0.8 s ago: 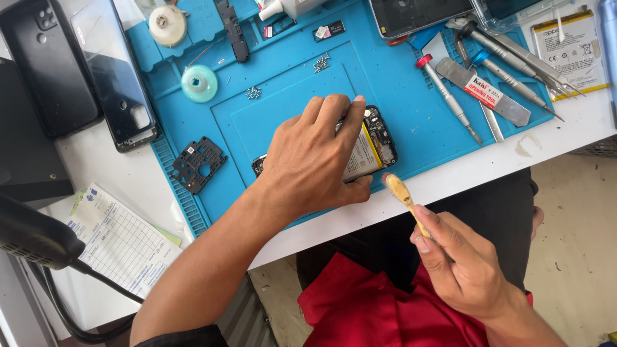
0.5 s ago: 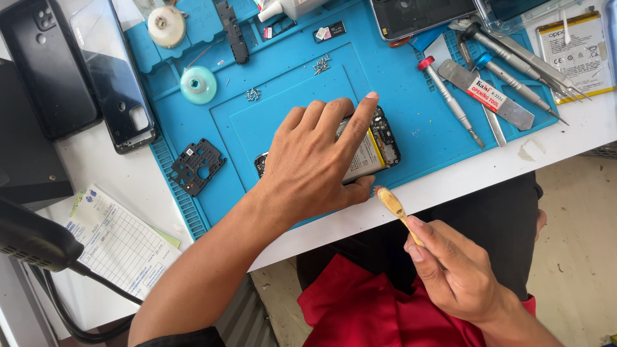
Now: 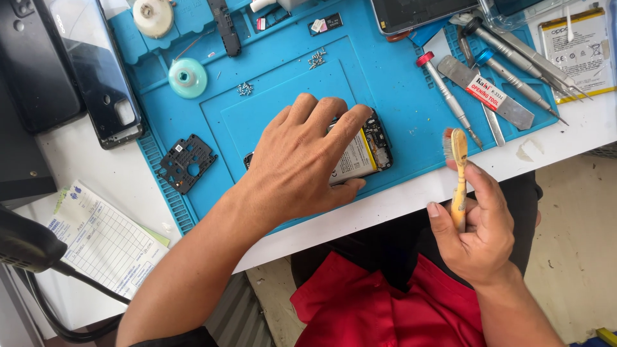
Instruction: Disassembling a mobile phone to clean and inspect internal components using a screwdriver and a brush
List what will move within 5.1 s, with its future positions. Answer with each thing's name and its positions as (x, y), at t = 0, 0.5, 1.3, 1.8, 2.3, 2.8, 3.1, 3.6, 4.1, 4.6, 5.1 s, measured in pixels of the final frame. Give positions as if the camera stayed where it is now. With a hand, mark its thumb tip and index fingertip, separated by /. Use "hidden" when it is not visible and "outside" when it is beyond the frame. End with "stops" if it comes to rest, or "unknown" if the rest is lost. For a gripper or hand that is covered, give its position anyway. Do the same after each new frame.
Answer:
left hand: (362, 183)/(366, 112) (361, 186)/(362, 118) (360, 186)/(364, 120) (358, 187)/(357, 129) (358, 187)/(355, 128) (359, 186)/(356, 125) (359, 185)/(358, 123) (363, 182)/(362, 120) (354, 188)/(361, 114) (357, 185)/(360, 115) (360, 182)/(360, 119)

